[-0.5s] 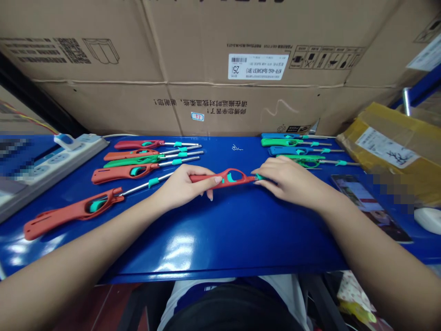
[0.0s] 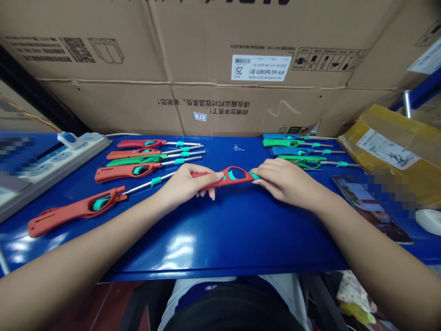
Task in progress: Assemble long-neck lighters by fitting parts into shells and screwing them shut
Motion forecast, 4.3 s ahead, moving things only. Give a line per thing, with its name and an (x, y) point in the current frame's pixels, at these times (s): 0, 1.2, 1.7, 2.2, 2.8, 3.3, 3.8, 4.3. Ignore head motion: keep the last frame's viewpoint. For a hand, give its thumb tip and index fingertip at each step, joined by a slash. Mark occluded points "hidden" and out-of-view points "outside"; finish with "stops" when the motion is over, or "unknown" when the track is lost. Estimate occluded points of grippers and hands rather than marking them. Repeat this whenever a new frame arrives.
red long-neck lighter: (236, 176) (237, 183) (238, 179) (236, 187) (234, 191) (234, 191) (234, 188) (229, 175)
left hand: (228, 175)/(221, 189) (228, 184)/(224, 192) (226, 188)/(230, 177) (225, 196)/(228, 185) (228, 199)/(229, 197) (229, 200)/(227, 200) (227, 196)/(229, 188) (221, 181)/(219, 175)
right hand: (255, 181)/(249, 176) (252, 188)/(252, 191) (254, 188)/(252, 187) (247, 190)/(251, 192) (249, 193)/(253, 196) (248, 195)/(253, 198) (245, 191)/(250, 194) (260, 167)/(271, 150)

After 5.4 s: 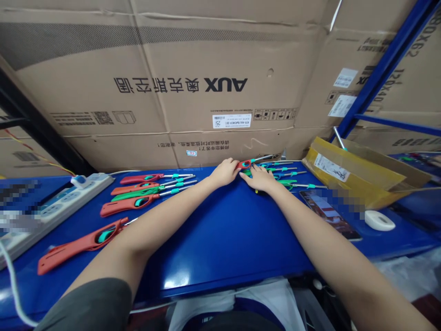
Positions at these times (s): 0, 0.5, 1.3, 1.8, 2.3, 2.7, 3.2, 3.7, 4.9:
red long-neck lighter: (245, 165) (250, 163) (259, 162) stops
green lighter shell half: hidden hidden hidden (268, 187) (260, 192) (230, 212) (228, 210) (220, 209) (213, 180)
green lighter shell half: (283, 185) (283, 185) (283, 185) (271, 191) (260, 197) (232, 220) (228, 222) stops
black and yellow screwdriver: (259, 191) (259, 191) (259, 191) (279, 203) (281, 211) (258, 198) (247, 188) hidden (243, 190)
metal lighter neck with wires: (308, 186) (308, 186) (308, 186) (296, 193) (282, 201) (270, 209) (262, 206) (262, 206) (271, 199)
right hand: (239, 172)/(248, 166) (239, 175)/(248, 168) (280, 180)/(274, 179) (285, 194)/(278, 191) (290, 213)/(278, 209) (270, 200)/(265, 198) (248, 190)/(248, 191) (229, 208)/(232, 202) (237, 208)/(228, 209)

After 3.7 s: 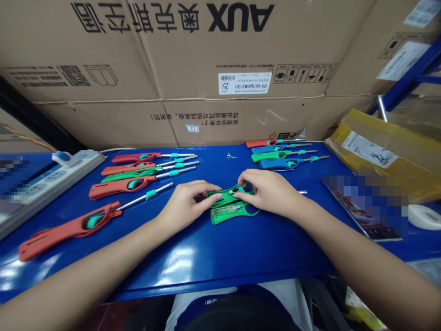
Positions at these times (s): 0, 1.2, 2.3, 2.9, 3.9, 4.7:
green lighter shell half: (226, 195) (218, 161) (240, 223) stops
green lighter shell half: (234, 211) (232, 210) (232, 197) (230, 196) (228, 188) (227, 186)
clear lighter fuel tank: (226, 211) (226, 211) (220, 196) (222, 203) (225, 213) (224, 213)
metal lighter neck with wires: (298, 192) (289, 187) (258, 177) (255, 187) (267, 206) (261, 207)
teal lighter trigger: (241, 195) (241, 195) (241, 195) hidden (241, 182) (241, 196)
left hand: (221, 195)/(223, 193) (201, 172)/(205, 163) (222, 201)/(227, 192) (225, 205)/(224, 204) (221, 202)/(224, 197) (227, 218)/(226, 212)
right hand: (236, 195)/(240, 188) (246, 195)/(235, 195) (244, 176)/(245, 177) (244, 185)/(242, 188) (248, 183)/(249, 185) (249, 210)/(252, 212)

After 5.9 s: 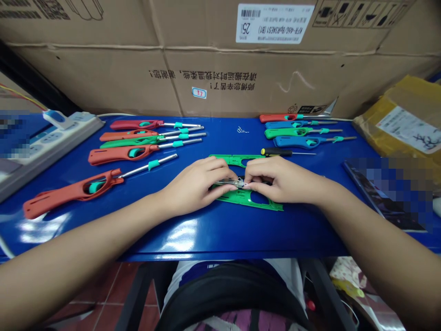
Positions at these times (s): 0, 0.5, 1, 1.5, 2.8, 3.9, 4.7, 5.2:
green lighter shell half: (247, 200) (247, 200) (247, 200) (247, 200) (247, 200) (234, 192) stops
clear lighter fuel tank: (229, 183) (230, 182) (230, 184) (230, 184) (222, 173) (230, 173) stops
metal lighter neck with wires: (265, 182) (267, 181) (267, 182) (267, 182) (247, 176) stops
teal lighter trigger: hidden hidden hidden hidden (256, 173) (246, 187) (240, 190) (240, 187)
left hand: (235, 189)/(236, 184) (237, 189)/(235, 184) (237, 190)/(234, 184) (237, 190)/(234, 185) (225, 176)/(230, 173) (227, 202)/(229, 189) stops
right hand: (247, 185)/(252, 191) (250, 185)/(256, 190) (251, 188)/(258, 192) (251, 188)/(258, 192) (257, 178)/(252, 179) (263, 188)/(260, 194) (258, 191)/(258, 199) (255, 190)/(257, 200)

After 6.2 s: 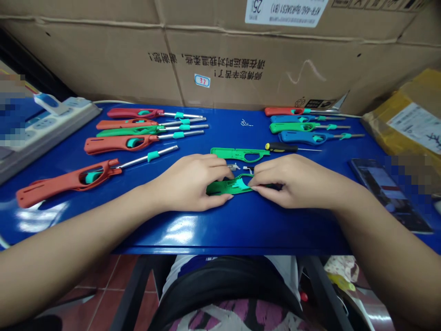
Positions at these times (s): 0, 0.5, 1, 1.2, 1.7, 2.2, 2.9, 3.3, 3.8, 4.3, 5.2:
metal lighter neck with wires: (250, 170) (276, 176) (275, 168) (271, 182) (267, 180) (266, 182) (266, 186) (267, 183) (266, 184) (266, 180) (259, 181)
teal lighter trigger: (240, 184) (240, 181) (240, 181) (240, 181) (240, 181) (240, 181) (240, 181) (240, 181) (240, 181) (240, 181) (252, 170)
left hand: (230, 196)/(231, 183) (231, 192)/(232, 179) (227, 188)/(229, 177) (228, 189)/(232, 175) (228, 189)/(232, 175) (228, 189)/(234, 175) (230, 188)/(230, 177) (231, 188)/(229, 182) (233, 184)/(231, 183) (232, 183)/(231, 182) (231, 178)/(233, 176)
right hand: (258, 188)/(253, 196) (277, 180)/(269, 171) (280, 176)/(278, 172) (277, 184)/(273, 183) (273, 180)/(269, 185) (269, 183)/(268, 185) (266, 187)/(266, 185) (256, 189)/(256, 188) (260, 196)/(260, 195) (256, 185)/(249, 184) (259, 171)/(262, 177)

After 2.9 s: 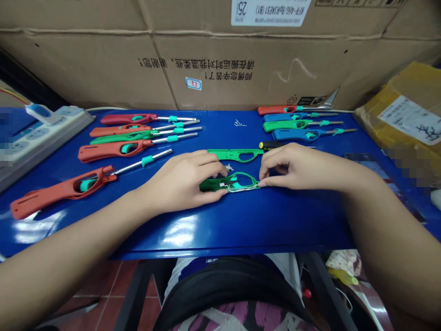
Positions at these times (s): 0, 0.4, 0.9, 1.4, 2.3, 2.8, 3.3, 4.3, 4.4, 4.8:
metal lighter neck with wires: (260, 185) (261, 182) (261, 183) (260, 180) (254, 180) (254, 180) (254, 180) (248, 180) stops
teal lighter trigger: (236, 186) (236, 186) (236, 186) (236, 186) (244, 170) (243, 169) (244, 171) (242, 173) stops
left hand: (225, 189)/(225, 178) (225, 189)/(224, 183) (227, 184)/(226, 184) (227, 184)/(226, 183) (225, 178)/(227, 176) (226, 175)/(233, 170) (226, 185)/(233, 173) stops
right hand: (260, 186)/(261, 184) (251, 189)/(251, 187) (255, 195)/(255, 195) (251, 185)/(244, 184) (253, 171)/(256, 176) (253, 169)/(257, 174) (253, 171)/(257, 176) (253, 175)/(253, 179) stops

